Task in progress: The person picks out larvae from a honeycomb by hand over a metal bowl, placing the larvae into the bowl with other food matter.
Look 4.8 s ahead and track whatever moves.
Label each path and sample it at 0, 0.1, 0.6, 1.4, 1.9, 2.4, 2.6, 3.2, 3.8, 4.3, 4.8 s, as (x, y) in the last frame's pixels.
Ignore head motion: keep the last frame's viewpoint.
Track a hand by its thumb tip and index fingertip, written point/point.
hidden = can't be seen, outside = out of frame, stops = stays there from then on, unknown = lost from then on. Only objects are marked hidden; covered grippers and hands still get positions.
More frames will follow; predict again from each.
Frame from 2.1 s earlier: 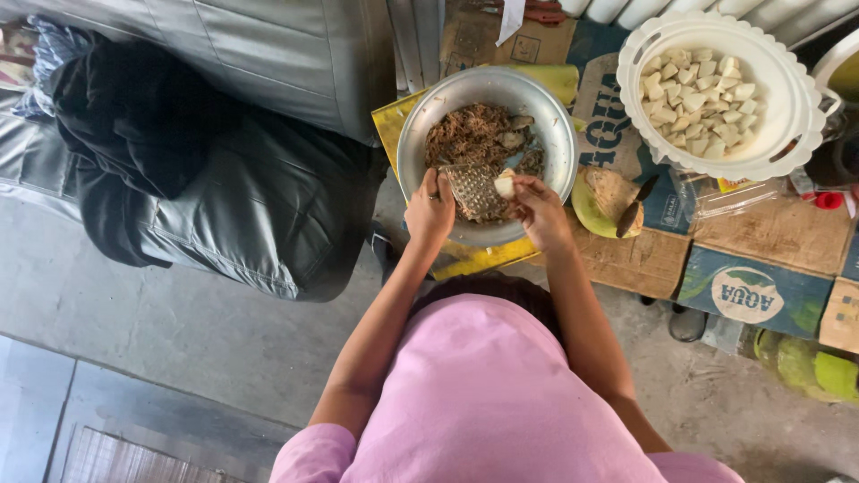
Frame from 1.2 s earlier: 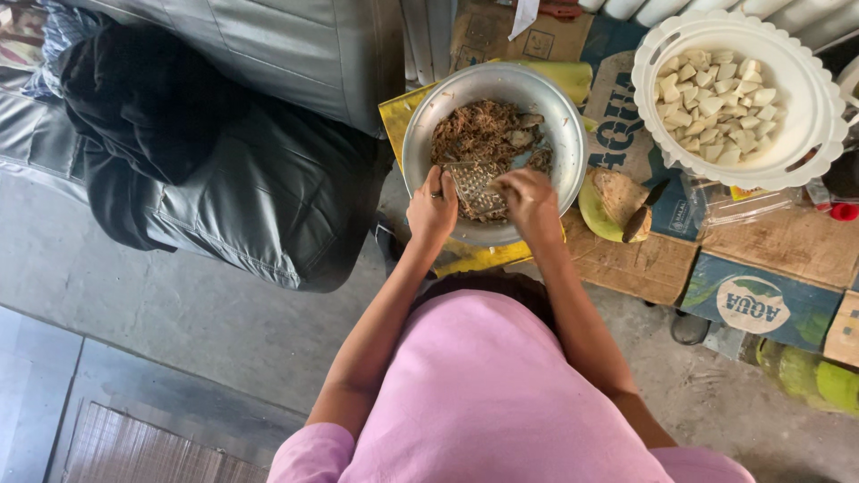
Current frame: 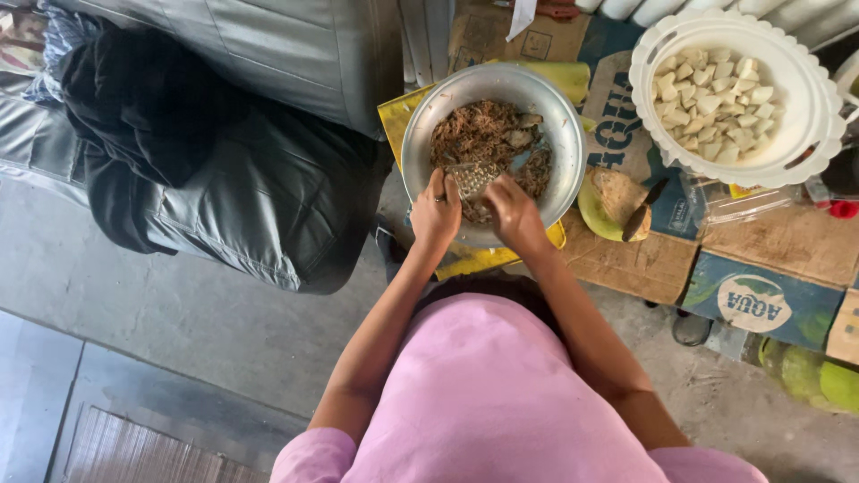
right hand: (486, 192)/(481, 200) (495, 200)/(487, 192) (495, 186)/(495, 182) (497, 179)/(498, 184) (511, 182)/(507, 182) (502, 197)/(502, 181) (496, 195)/(498, 181) (498, 180)/(499, 174) (493, 192)/(494, 177) (491, 185)/(494, 173) (497, 182)/(494, 181)

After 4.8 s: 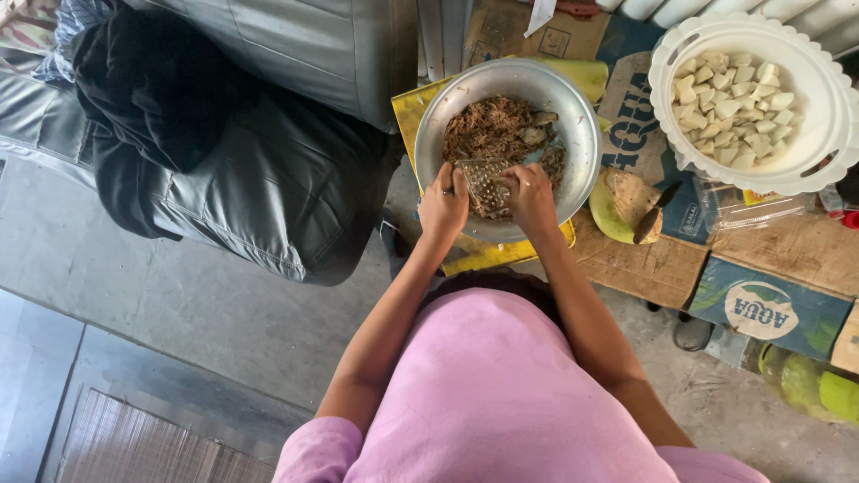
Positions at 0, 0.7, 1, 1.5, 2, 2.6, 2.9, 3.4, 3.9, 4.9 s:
small pale food piece: (501, 181) (498, 185) hidden hidden hidden hidden hidden (514, 171) (524, 171) (512, 175)
right hand: (506, 177)/(502, 175) (509, 182)/(504, 177) (496, 198)/(492, 193) (506, 176)/(498, 181) (511, 179)/(513, 178) (503, 193)/(498, 191) (511, 180)/(508, 181) (526, 171)/(520, 170) (537, 165)/(537, 161) (521, 172)/(518, 166)

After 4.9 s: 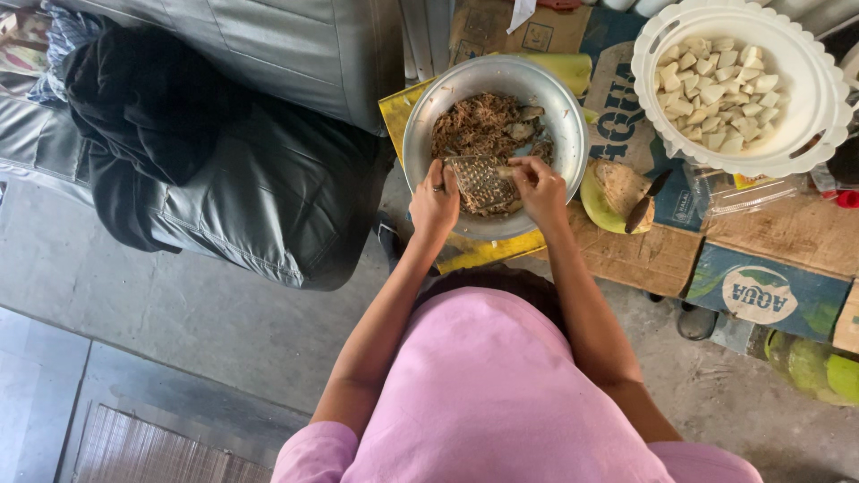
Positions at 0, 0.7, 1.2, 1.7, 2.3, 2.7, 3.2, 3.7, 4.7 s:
right hand: (516, 168)/(513, 162) (500, 174)/(498, 166) (501, 175)/(498, 170) (490, 180)/(488, 178) (490, 183)/(479, 179) (489, 184)/(480, 178) (497, 193)/(486, 184) (498, 170)/(498, 175) (497, 193)/(487, 187)

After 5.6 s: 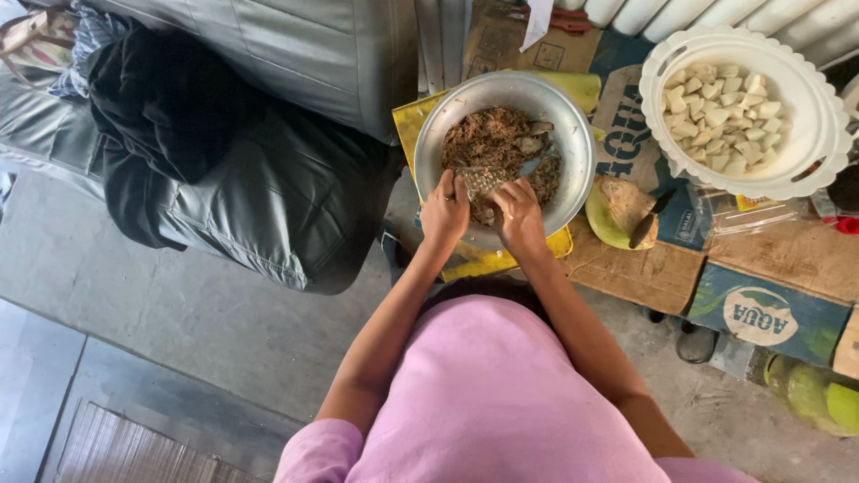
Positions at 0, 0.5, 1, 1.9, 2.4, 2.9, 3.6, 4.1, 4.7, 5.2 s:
left hand: (459, 178)/(456, 184) (463, 180)/(456, 175) (460, 179)/(453, 172) (458, 179)/(450, 173) (462, 177)/(454, 172) (459, 177)/(455, 179) (460, 176)/(456, 179) (458, 176)/(451, 167) (458, 177)/(454, 176) (459, 178)/(455, 181)
right hand: (503, 201)/(494, 196) (505, 189)/(498, 190) (515, 184)/(512, 190) (508, 197)/(503, 198) (520, 190)/(516, 187) (505, 187)/(489, 188) (498, 186)/(484, 187) (504, 193)/(488, 191) (506, 187)/(497, 186) (500, 198)/(488, 203)

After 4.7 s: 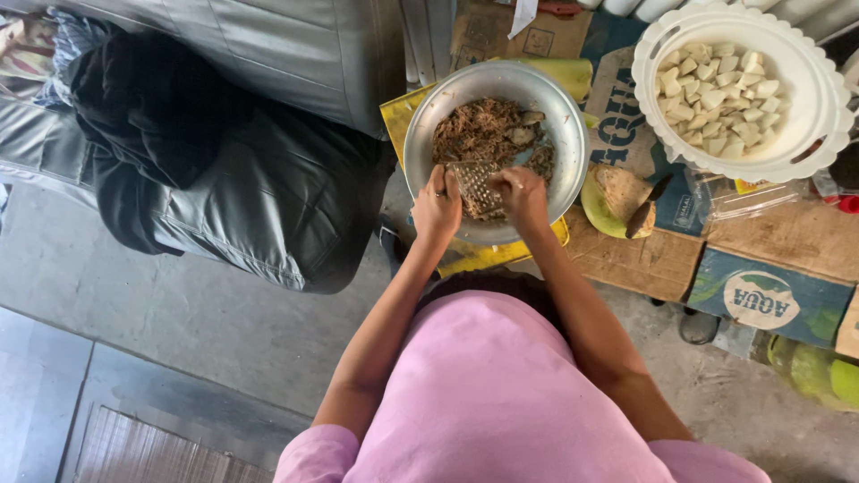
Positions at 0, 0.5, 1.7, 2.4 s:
right hand: (498, 180)/(489, 180) (493, 193)/(481, 198) (495, 188)/(483, 190) (512, 179)/(500, 180)

